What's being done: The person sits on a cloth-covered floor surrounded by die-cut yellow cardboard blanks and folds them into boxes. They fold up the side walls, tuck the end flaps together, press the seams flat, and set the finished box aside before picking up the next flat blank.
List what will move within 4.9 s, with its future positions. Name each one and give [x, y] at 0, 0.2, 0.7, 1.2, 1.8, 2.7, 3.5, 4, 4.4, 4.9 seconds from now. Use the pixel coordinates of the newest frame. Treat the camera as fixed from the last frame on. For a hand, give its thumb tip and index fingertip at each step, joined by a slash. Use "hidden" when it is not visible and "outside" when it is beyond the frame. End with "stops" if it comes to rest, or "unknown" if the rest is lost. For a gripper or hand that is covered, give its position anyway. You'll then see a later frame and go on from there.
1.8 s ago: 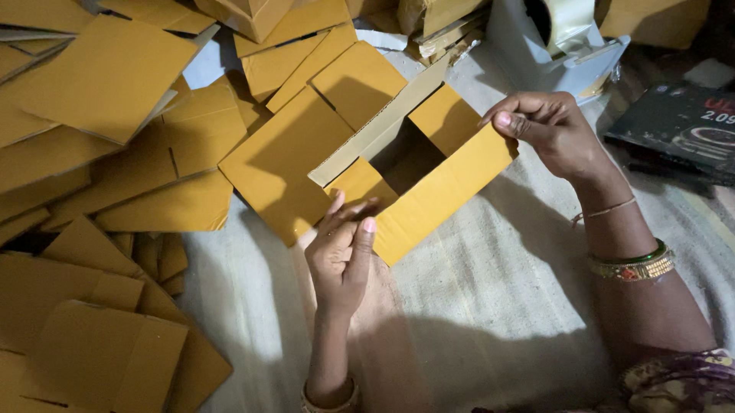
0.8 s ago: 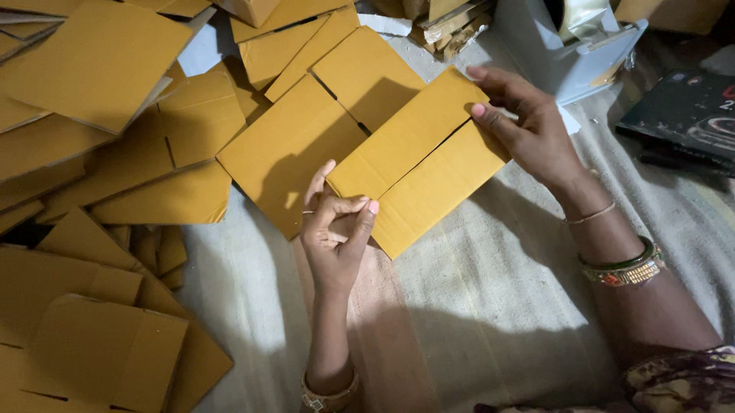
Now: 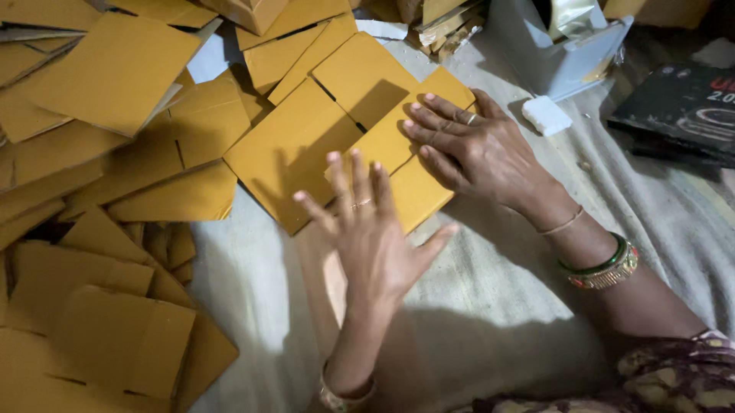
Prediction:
small yellow cardboard box: [404, 155] [401, 151] [397, 151] [400, 156] [402, 156] [411, 157] [410, 163] [409, 168] stops
left hand: [449, 231]/[372, 171] [466, 197]/[395, 105] [469, 167]/[412, 72] [450, 181]/[374, 98] [358, 166]/[342, 155] [378, 222]/[389, 201] [377, 213]/[351, 204] [380, 214]/[361, 206] [379, 210]/[368, 216] [375, 217]/[320, 184]
right hand: [425, 152]/[410, 123] [440, 144]/[435, 126] [450, 114]/[453, 108] [443, 113]/[440, 101] [434, 109]/[453, 101] [482, 93]/[472, 102] [460, 128]/[461, 111] [457, 143]/[438, 111] [445, 112]/[447, 90] [441, 120]/[452, 103]

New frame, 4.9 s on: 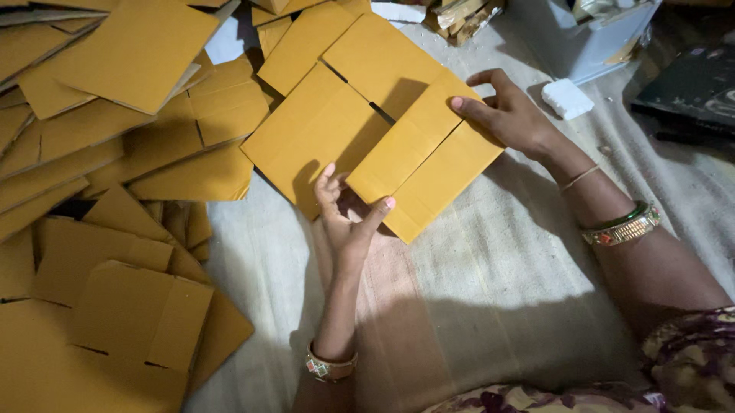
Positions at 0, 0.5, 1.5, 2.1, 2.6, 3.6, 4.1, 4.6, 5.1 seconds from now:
small yellow cardboard box: [427, 156] [426, 159] [411, 152] [414, 152] [422, 158] [422, 157] [449, 158] [440, 162] [437, 164]
left hand: [389, 200]/[335, 167] [391, 207]/[372, 182] [487, 164]/[446, 69] [441, 191]/[380, 118] [398, 197]/[380, 167] [392, 185]/[379, 165] [435, 213]/[413, 188] [430, 214]/[408, 191] [428, 209]/[407, 187]
right hand: [459, 104]/[470, 88] [473, 83]/[450, 69] [457, 87]/[441, 63] [452, 93]/[435, 76] [464, 88]/[441, 77] [459, 89]/[452, 57] [424, 155]/[417, 143] [440, 128]/[443, 137] [471, 94]/[461, 99]

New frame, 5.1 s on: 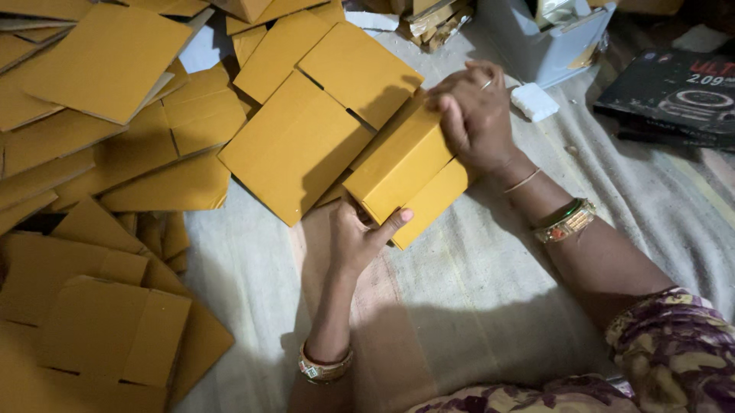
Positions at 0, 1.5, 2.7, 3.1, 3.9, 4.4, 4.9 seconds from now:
small yellow cardboard box: [413, 168] [403, 153] [414, 158] [419, 160] hidden hidden hidden
yellow cardboard box blank: [318, 122] [318, 122] [318, 122] [318, 122] [318, 122] [321, 121] [367, 131]
left hand: [407, 212]/[386, 190] [486, 164]/[444, 81] [387, 189]/[364, 163] [378, 193]/[363, 170] [139, 316]/[14, 195] [262, 160]/[244, 168] [291, 175]/[294, 189]
right hand: [443, 98]/[434, 104] [448, 76]/[432, 74] [451, 88]/[440, 79] [369, 176]/[349, 148] [468, 52]/[468, 39] [441, 79]/[453, 50] [503, 38]/[465, 33]

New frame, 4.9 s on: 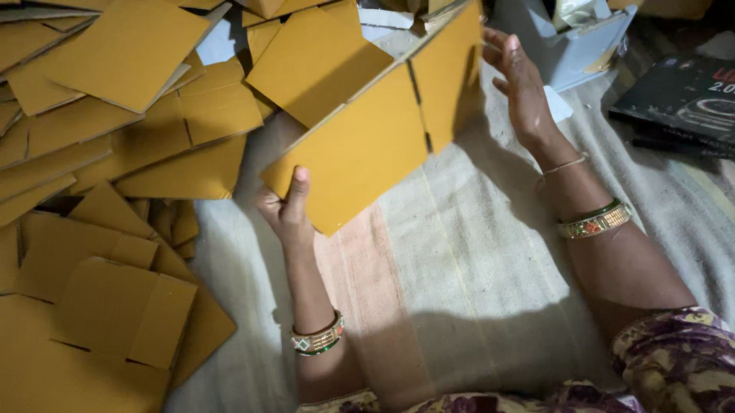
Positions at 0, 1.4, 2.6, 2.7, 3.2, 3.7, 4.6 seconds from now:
yellow cardboard box blank: [377, 128] [399, 137] [391, 144] [391, 141] [403, 140] stops
left hand: [299, 169]/[302, 183] [373, 194]/[365, 146] [348, 196]/[356, 191] [352, 204]/[357, 198] [362, 180]/[355, 176] [321, 155]/[325, 149] [331, 165]/[326, 170]
right hand: [518, 40]/[481, 32] [490, 67]/[463, 43] [476, 125]/[469, 106] [459, 135]/[459, 114] [472, 150]/[466, 142] [475, 138]/[484, 134] [480, 145]/[485, 131]

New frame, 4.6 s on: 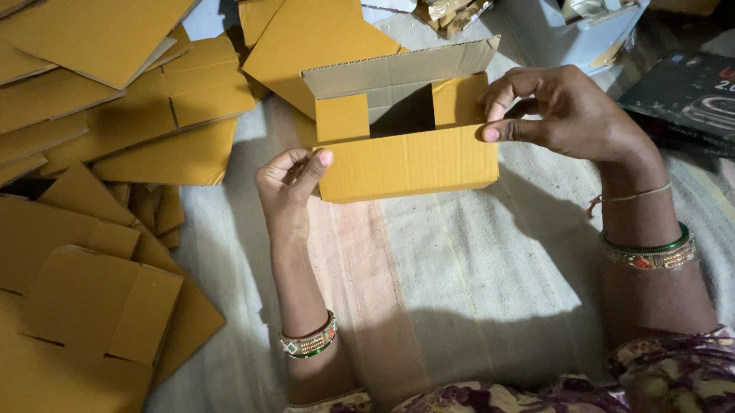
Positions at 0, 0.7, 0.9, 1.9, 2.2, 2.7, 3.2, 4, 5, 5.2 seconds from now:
yellow cardboard box blank: [404, 126] [401, 132] [402, 137] [402, 140] [405, 140] [404, 156] [399, 156] [391, 159] stops
left hand: [327, 153]/[322, 158] [334, 136]/[288, 85] [340, 134]/[332, 114] [332, 144]/[322, 137] [332, 143]/[325, 129] [342, 146]/[329, 149] [466, 211]/[402, 99] [489, 175]/[440, 71] [350, 165]/[320, 136] [351, 172]/[318, 141]
right hand: [485, 136]/[490, 123] [469, 146]/[464, 65] [473, 145]/[461, 108] [474, 132]/[487, 116] [463, 137]/[486, 118] [454, 124]/[429, 94] [443, 125]/[426, 79] [457, 114]/[452, 54] [457, 111]/[456, 65] [450, 121]/[442, 72]

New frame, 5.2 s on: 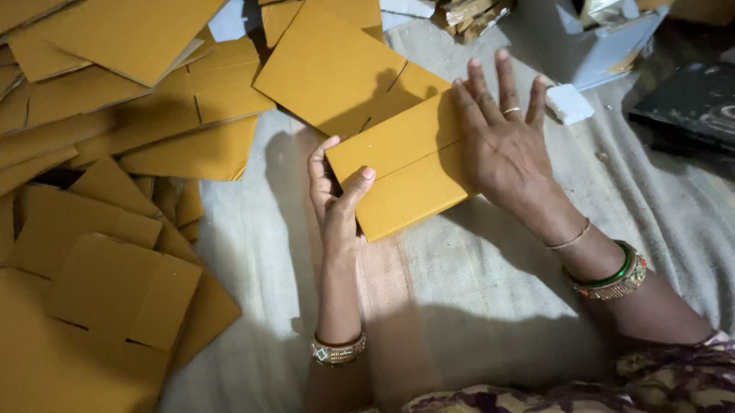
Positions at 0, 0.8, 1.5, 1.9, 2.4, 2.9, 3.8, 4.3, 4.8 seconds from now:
yellow cardboard box blank: [407, 163] [411, 164] [410, 163] [427, 163] [446, 127] [447, 151] [441, 149] [450, 149] [451, 148]
left hand: [367, 171]/[336, 140] [360, 168]/[336, 143] [360, 165]/[326, 151] [360, 183]/[356, 185] [406, 205]/[327, 156] [430, 251]/[403, 208] [361, 167]/[347, 127] [373, 164]/[374, 127] [379, 160]/[380, 133]
right hand: [466, 124]/[460, 76] [450, 104]/[452, 54] [450, 103]/[451, 62] [454, 124]/[482, 74] [520, 155]/[536, 8] [522, 109]/[528, 104] [517, 124]/[475, 90] [516, 135]/[474, 76] [518, 142]/[473, 61]

